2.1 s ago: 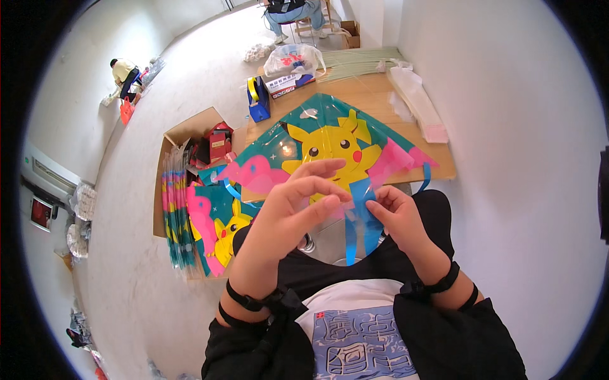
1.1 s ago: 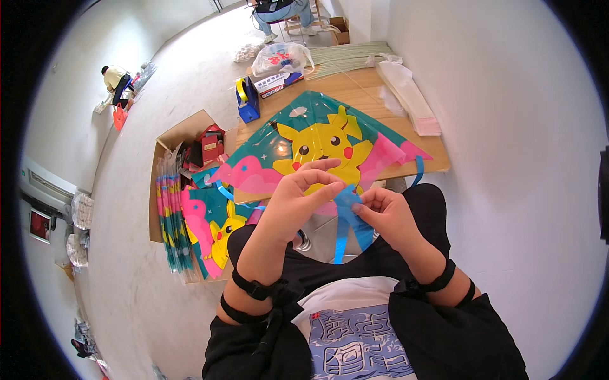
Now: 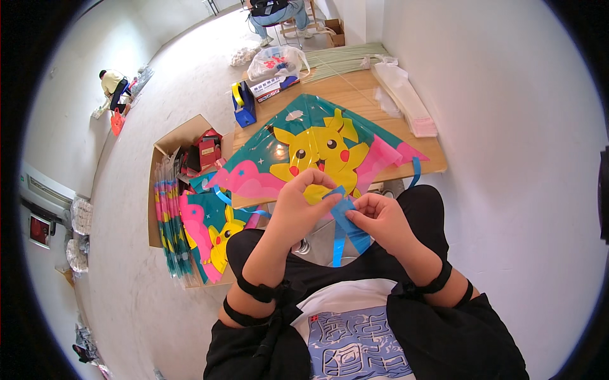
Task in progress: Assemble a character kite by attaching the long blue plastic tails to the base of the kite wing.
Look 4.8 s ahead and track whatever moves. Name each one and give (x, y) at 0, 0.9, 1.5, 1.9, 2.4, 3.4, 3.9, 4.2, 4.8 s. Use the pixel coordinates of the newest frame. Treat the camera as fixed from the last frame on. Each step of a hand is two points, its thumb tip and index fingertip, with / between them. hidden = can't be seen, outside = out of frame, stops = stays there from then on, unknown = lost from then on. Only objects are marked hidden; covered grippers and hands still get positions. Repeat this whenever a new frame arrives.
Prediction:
long blue plastic tail: (349, 220) (348, 223) (369, 213) (409, 219) (373, 229) (335, 237) (333, 233) stops
left hand: (336, 199)/(329, 188) (333, 195)/(297, 144) (303, 200)/(291, 189) (321, 212)/(323, 214) (340, 200)/(341, 198) (327, 218)/(323, 214) (326, 211)/(323, 212) stops
right hand: (349, 215)/(349, 213) (348, 218)/(349, 217) (365, 204)/(364, 198) (440, 165)/(438, 174) (401, 195)/(395, 195) (333, 227)/(335, 224) (335, 218)/(337, 221) (337, 213)/(337, 217) (339, 212)/(337, 216)

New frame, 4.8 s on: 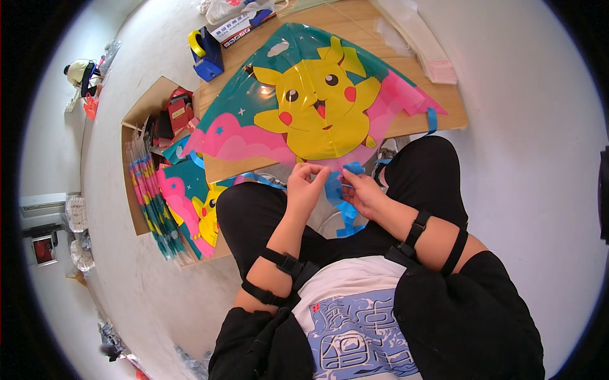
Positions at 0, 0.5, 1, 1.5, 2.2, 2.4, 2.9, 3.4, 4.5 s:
left hand: (328, 171)/(325, 171) (327, 169)/(323, 171) (331, 169)/(325, 166) (329, 174)/(324, 170) (328, 167)/(323, 162) (327, 166)/(323, 162) (330, 166)/(326, 162) (331, 167)/(326, 162) (310, 168)/(307, 174)
right hand: (343, 170)/(341, 175) (334, 176)/(333, 175) (334, 182)/(334, 180) (332, 188)/(332, 183) (332, 190)/(334, 189) (333, 187)/(334, 183) (334, 190)/(334, 185) (334, 190)/(332, 188) (333, 188)/(331, 183)

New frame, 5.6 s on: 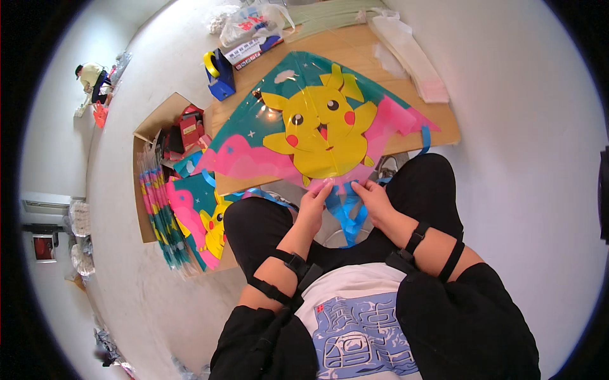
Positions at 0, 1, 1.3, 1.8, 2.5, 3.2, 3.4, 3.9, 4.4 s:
Pikachu kite: (319, 123) (308, 114) (313, 114) (284, 100) (170, 168) (204, 165) (219, 175) (188, 166) (216, 167)
long blue plastic tail: (341, 211) (337, 224) (338, 222) (320, 251) (222, 260) (315, 258) (312, 254) (334, 254) (345, 241)
left hand: (331, 186)/(332, 184) (303, 136)/(290, 133) (299, 125)/(292, 126) (221, 134)/(219, 134) (62, 260)/(65, 254) (75, 238)/(79, 234) (83, 246)/(87, 241) (102, 226)/(109, 221) (160, 235)/(145, 217)
right hand: (352, 183)/(350, 186) (352, 198)/(346, 200) (358, 192)/(353, 195) (350, 194)/(345, 196) (364, 191)/(358, 103) (320, 240)/(301, 218) (313, 235)/(298, 215) (339, 219)/(322, 196) (367, 185)/(362, 164)

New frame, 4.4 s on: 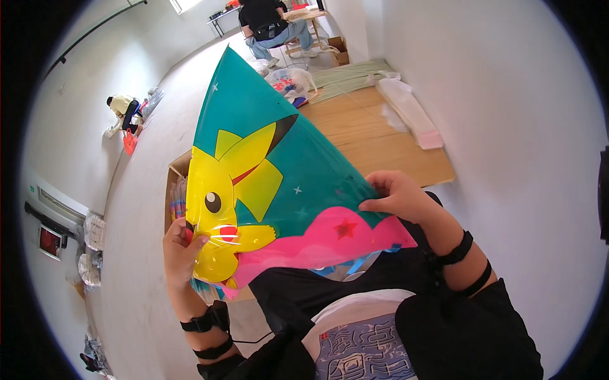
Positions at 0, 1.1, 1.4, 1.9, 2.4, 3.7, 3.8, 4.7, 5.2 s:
Pikachu kite: (264, 190) (318, 142) (310, 163) (305, 174) (301, 173) (312, 161) stops
long blue plastic tail: (352, 266) (350, 242) (337, 250) (358, 246) (358, 246) (358, 246) (358, 246) (394, 220) (432, 172)
left hand: (208, 236)/(199, 221) (356, 204)/(361, 207) (365, 203)/(370, 205) (321, 196)/(316, 181) (313, 194)/(301, 175) (331, 187)/(324, 168) (332, 189)/(324, 170) stops
right hand: (362, 207)/(359, 194) (326, 58)/(323, 58) (304, 113)/(304, 114) (312, 139)/(312, 141) (318, 158)/(315, 156) (361, 184)/(360, 186) (363, 187)/(361, 188) (417, 172)/(414, 179) (450, 150)/(444, 148)

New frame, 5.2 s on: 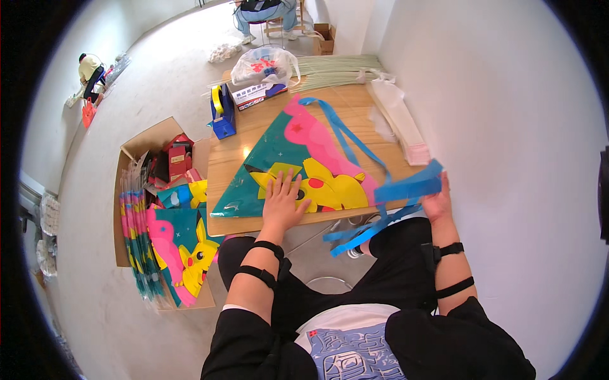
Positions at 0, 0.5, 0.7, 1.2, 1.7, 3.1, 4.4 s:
Pikachu kite: (290, 167) (297, 163) (298, 163) (298, 162) (297, 165) (334, 168) (334, 168)
long blue plastic tail: (411, 186) (397, 185) (394, 189) (431, 177) (454, 185) (436, 196) (418, 211)
right hand: (442, 172)/(435, 168) (417, 176)/(413, 172) (414, 174)/(405, 168) (489, 152)/(483, 134) (510, 159)/(490, 148) (499, 195)/(476, 172) (432, 219)/(426, 201)

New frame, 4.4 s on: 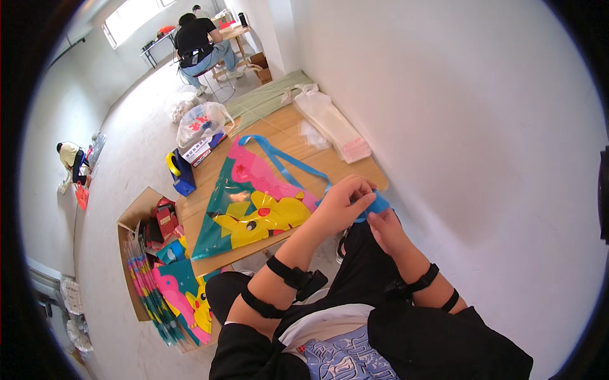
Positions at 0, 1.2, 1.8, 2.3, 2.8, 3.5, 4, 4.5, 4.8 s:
long blue plastic tail: (374, 204) (397, 173) (330, 177) (283, 196) (267, 227) (242, 228) (246, 230) (245, 224) (247, 225)
left hand: (371, 199)/(371, 194) (275, 216)/(262, 199) (333, 201)/(299, 171) (264, 186)/(276, 180) (211, 231)/(213, 225) (201, 228)/(208, 226) (203, 232)/(217, 224) (205, 225)/(220, 216) (198, 229)/(212, 221)
right hand: (365, 213)/(360, 196) (437, 145)/(435, 131) (307, 201)/(305, 176) (326, 239)/(325, 215) (345, 237)/(343, 230) (318, 228)/(311, 205) (310, 217)/(311, 189) (316, 214)/(317, 186) (325, 207)/(324, 186)

